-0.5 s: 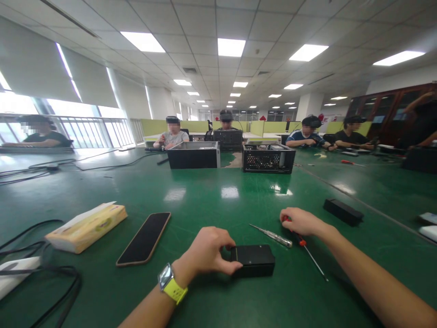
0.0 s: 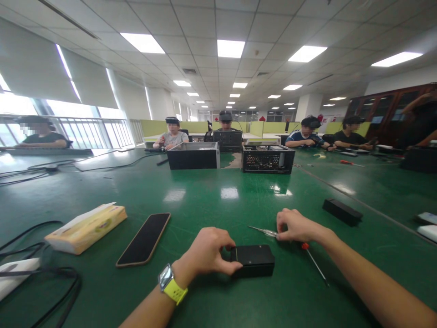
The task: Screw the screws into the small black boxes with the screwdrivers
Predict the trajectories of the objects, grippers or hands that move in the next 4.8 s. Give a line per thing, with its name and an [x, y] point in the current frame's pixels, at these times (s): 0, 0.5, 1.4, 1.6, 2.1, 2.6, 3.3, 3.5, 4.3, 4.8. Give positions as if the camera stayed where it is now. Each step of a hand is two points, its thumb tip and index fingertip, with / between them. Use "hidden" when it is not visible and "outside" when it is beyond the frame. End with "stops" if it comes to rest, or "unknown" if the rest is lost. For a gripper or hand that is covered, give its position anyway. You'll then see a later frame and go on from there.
clear tester screwdriver: [271, 234] [287, 224] [285, 228] [287, 229] [287, 230] [287, 235] [285, 245] [284, 246] [279, 240] [278, 222]
right hand: [279, 237]/[282, 235] [290, 211]/[290, 211] [290, 219]/[290, 218] [292, 217]/[292, 217] [291, 220]/[291, 219] [293, 230]/[292, 227] [295, 247]/[291, 242] [292, 248]/[289, 244] [289, 243]/[287, 242] [271, 232]/[272, 229]

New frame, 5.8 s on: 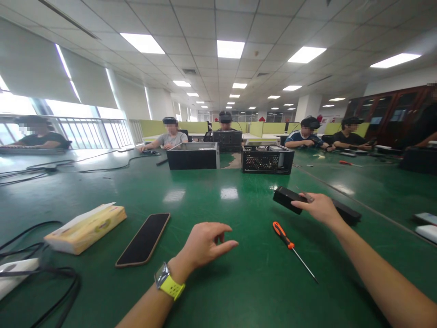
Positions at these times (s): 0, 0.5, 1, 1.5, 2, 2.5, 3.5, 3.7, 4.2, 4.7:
orange and black screwdriver: [289, 243] [289, 243] [289, 243] [289, 243] [289, 243] [289, 243] [291, 236] [287, 214] [276, 214] [273, 217]
clear tester screwdriver: [299, 214] [315, 196] [305, 203] [291, 212] [270, 226] [264, 231] [261, 235] stops
small black box: [290, 200] [307, 204] [304, 205] [309, 205] stops
small black box: [346, 212] [346, 212] [346, 212] [292, 223] [255, 231] [246, 254] [247, 256] stops
left hand: [235, 243]/[231, 234] [236, 244]/[232, 237] [236, 245]/[231, 239] [235, 244]/[230, 241] [239, 252]/[236, 217] [241, 266]/[237, 246] [242, 264]/[239, 247] [244, 266]/[240, 248] stops
right hand: [293, 202]/[297, 199] [308, 203]/[318, 204] [313, 198]/[323, 199] unknown

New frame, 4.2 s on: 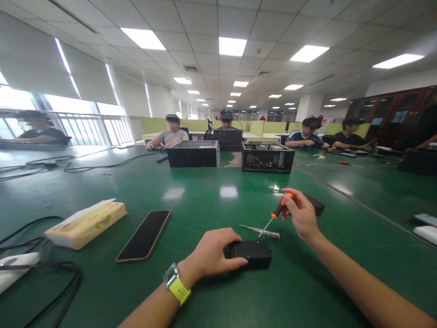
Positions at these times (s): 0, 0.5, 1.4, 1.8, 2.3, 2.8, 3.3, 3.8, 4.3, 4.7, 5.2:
orange and black screwdriver: [277, 212] [274, 215] [265, 217] [263, 215] [265, 213] [266, 215] [265, 214] [263, 214] [265, 214] [264, 219] [259, 221]
right hand: [285, 196]/[283, 192] [281, 199]/[277, 189] [267, 204]/[256, 196] [262, 204]/[257, 196] [264, 197]/[263, 200] [267, 200]/[263, 202] [264, 198]/[261, 199] [262, 201]/[259, 196] [264, 203]/[260, 197] [262, 197]/[265, 203] [258, 202]/[261, 209]

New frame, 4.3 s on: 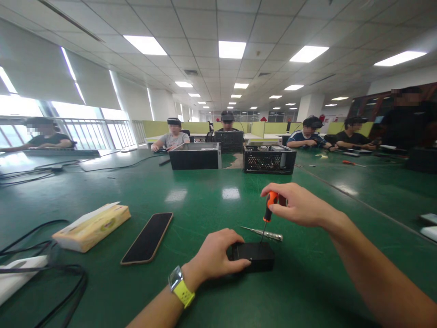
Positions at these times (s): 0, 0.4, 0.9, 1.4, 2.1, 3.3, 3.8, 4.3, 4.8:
orange and black screwdriver: [268, 215] [266, 220] [262, 223] [263, 223] [260, 221] [258, 220] [261, 221] stops
right hand: [266, 205]/[262, 199] [265, 199]/[267, 204] [261, 204]/[264, 210] [261, 203]/[264, 209] [259, 207]/[257, 200] [253, 200]/[253, 199] [261, 199]/[255, 198] [258, 204]/[266, 206] [253, 201]/[259, 208]

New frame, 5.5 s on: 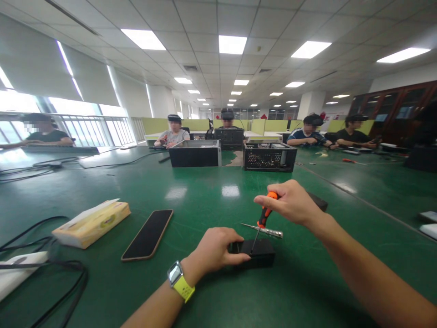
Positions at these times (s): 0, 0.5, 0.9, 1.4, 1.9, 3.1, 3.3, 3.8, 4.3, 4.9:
right hand: [254, 199]/[278, 208] [256, 199]/[242, 197] [252, 196]/[259, 206] [249, 203]/[247, 193] [248, 206]/[250, 199] [260, 214]/[251, 203] [256, 211]/[258, 204] [266, 217]/[252, 200] [257, 212]/[260, 204] [264, 217]/[262, 211]

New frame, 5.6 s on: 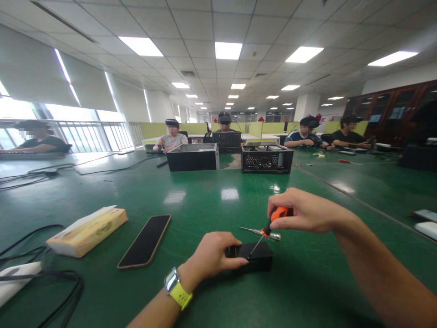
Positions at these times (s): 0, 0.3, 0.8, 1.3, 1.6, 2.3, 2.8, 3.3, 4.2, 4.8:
orange and black screwdriver: [267, 231] [266, 229] [267, 231] [262, 226] [259, 223] [260, 224] [260, 225] [263, 217] [313, 217] [312, 222]
clear tester screwdriver: [262, 233] [262, 233] [262, 233] [262, 233] [262, 233] [262, 233] [262, 233] [262, 233] [283, 219] [282, 225]
right hand: [272, 228]/[274, 225] [262, 220]/[275, 218] [271, 228]/[279, 223] [255, 214]/[271, 215] [259, 214]/[259, 209] [253, 207]/[271, 212] [262, 213]/[265, 212] [261, 192]/[264, 196] [291, 202]/[291, 204] [287, 208]/[287, 210]

